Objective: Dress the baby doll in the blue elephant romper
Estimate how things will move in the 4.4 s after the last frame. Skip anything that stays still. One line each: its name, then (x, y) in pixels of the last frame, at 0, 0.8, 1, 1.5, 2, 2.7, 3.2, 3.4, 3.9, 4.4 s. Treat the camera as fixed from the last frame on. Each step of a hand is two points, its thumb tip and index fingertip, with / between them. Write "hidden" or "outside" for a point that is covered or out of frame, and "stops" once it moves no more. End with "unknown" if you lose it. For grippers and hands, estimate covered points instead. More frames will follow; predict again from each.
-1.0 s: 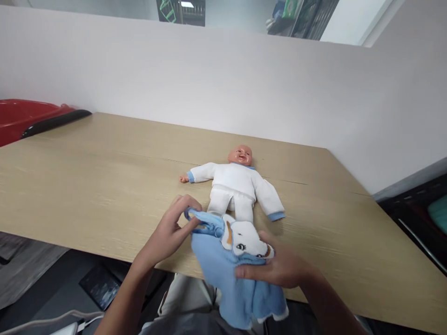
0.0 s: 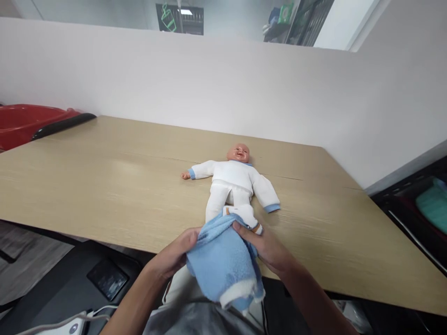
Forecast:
blue elephant romper: (227, 259) (214, 284) (217, 269) (218, 255) (218, 242) (219, 249) (224, 237) (220, 230) (221, 231) (229, 236)
left hand: (204, 241)/(222, 246) (211, 315)/(221, 274) (206, 271)/(207, 269) (201, 255)/(209, 231) (204, 237)/(210, 225) (208, 233)/(206, 227) (210, 225)/(206, 230) (200, 222)/(207, 206) (221, 225)/(224, 212) (233, 210)/(237, 212)

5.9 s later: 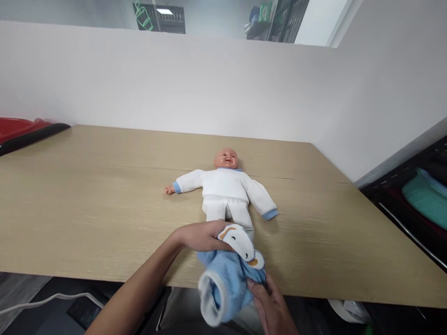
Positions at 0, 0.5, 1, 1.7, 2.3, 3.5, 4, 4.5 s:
blue elephant romper: (230, 272) (241, 281) (245, 266) (236, 237) (232, 232) (230, 214) (221, 214) (223, 205)
baby doll in white top: (226, 193) (226, 194) (227, 192) (224, 188) (223, 188) (225, 184) (223, 184) (227, 179)
left hand: (242, 254)/(245, 257) (246, 270)/(240, 262) (235, 248)/(232, 249) (234, 222)/(236, 212) (230, 220)/(230, 202) (233, 203)/(227, 194) (197, 209)/(200, 206) (207, 185)/(209, 184)
right hand: (250, 277)/(244, 261) (259, 290)/(263, 293) (259, 270)/(260, 268) (246, 215)/(245, 210) (247, 215)/(246, 208) (245, 199)/(240, 197) (235, 199)/(235, 198) (236, 195)/(236, 195)

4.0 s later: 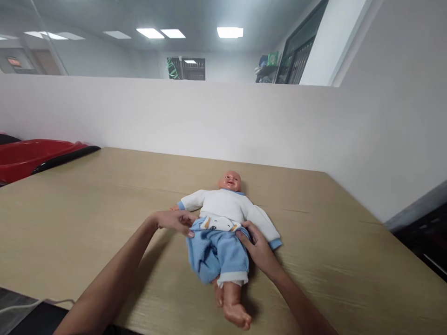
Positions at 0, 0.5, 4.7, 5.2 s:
blue elephant romper: (219, 248) (224, 238) (229, 239) (227, 241)
left hand: (194, 240)/(198, 236) (208, 214)/(211, 212) (202, 208)/(207, 213) (215, 219)/(214, 211)
right hand: (236, 232)/(237, 231) (238, 227)/(239, 227) (256, 223)/(255, 219) (236, 212)/(239, 210)

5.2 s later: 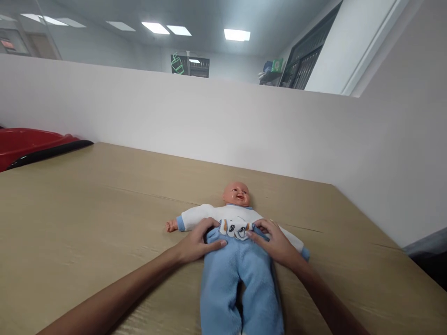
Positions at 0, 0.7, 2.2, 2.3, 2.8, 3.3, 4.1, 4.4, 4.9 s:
blue elephant romper: (239, 270) (238, 266) (231, 262) (230, 262) (228, 257) stops
baby doll in white top: (237, 237) (231, 237) (229, 235) (229, 235) (229, 235) stops
left hand: (225, 242)/(223, 230) (208, 221)/(210, 224) (202, 209)/(197, 214) (202, 211)/(195, 218) (200, 225)/(195, 229) (202, 226)/(193, 232) (186, 223)/(178, 229) (188, 223)/(179, 226) (186, 223)/(181, 220)
right hand: (249, 233)/(251, 229) (220, 207)/(218, 199) (204, 209)/(205, 210) (202, 213)/(203, 212) (214, 206)/(213, 207) (200, 206)/(203, 205) (227, 201)/(226, 201) (236, 214)/(240, 223) (275, 251)/(271, 245)

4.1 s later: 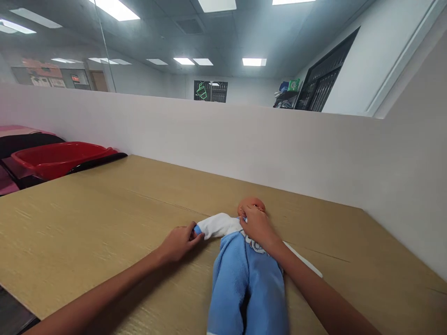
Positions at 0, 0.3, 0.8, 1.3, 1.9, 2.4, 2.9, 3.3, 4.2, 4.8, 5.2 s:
blue elephant romper: (247, 272) (246, 271) (245, 274) (244, 276) (243, 273) (239, 277) (242, 278) (241, 278) (237, 279) stops
left hand: (204, 234)/(196, 239) (206, 234)/(197, 237) (204, 234)/(199, 231) (271, 251)/(272, 245) (276, 244)/(273, 244) (271, 242)/(269, 240) (264, 230)/(263, 228) (257, 226)/(261, 225) (259, 228)/(259, 226) (261, 242)/(269, 246) (261, 244)/(265, 251)
right hand: (243, 217)/(242, 216) (252, 229)/(256, 239) (294, 275)/(289, 268) (305, 269)/(312, 263) (274, 261)/(265, 248) (283, 247)/(286, 253) (268, 231)/(268, 236) unknown

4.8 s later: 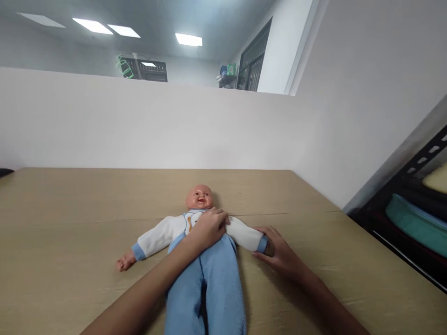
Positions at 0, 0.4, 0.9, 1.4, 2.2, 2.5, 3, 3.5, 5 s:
blue elephant romper: (204, 270) (203, 272) (202, 274) (205, 274) (206, 280) stops
baby doll in white top: (202, 240) (202, 241) (201, 243) (203, 243) (201, 245) (202, 246) (201, 248) (202, 249) (233, 253)
left hand: (221, 227)/(229, 227) (221, 229)/(226, 234) (225, 230)/(227, 235) (243, 234)/(242, 224) (241, 235)/(240, 234) (244, 249)/(247, 233) (238, 246)/(247, 226) (239, 248)/(241, 221) (273, 206)/(265, 188)
right hand: (255, 253)/(252, 232) (245, 244)/(249, 223) (236, 243)/(236, 224) (237, 247)/(241, 218) (238, 255)/(239, 226) (242, 252)/(244, 227) (244, 249)/(246, 227) (253, 246)/(254, 230) (274, 187)/(272, 175)

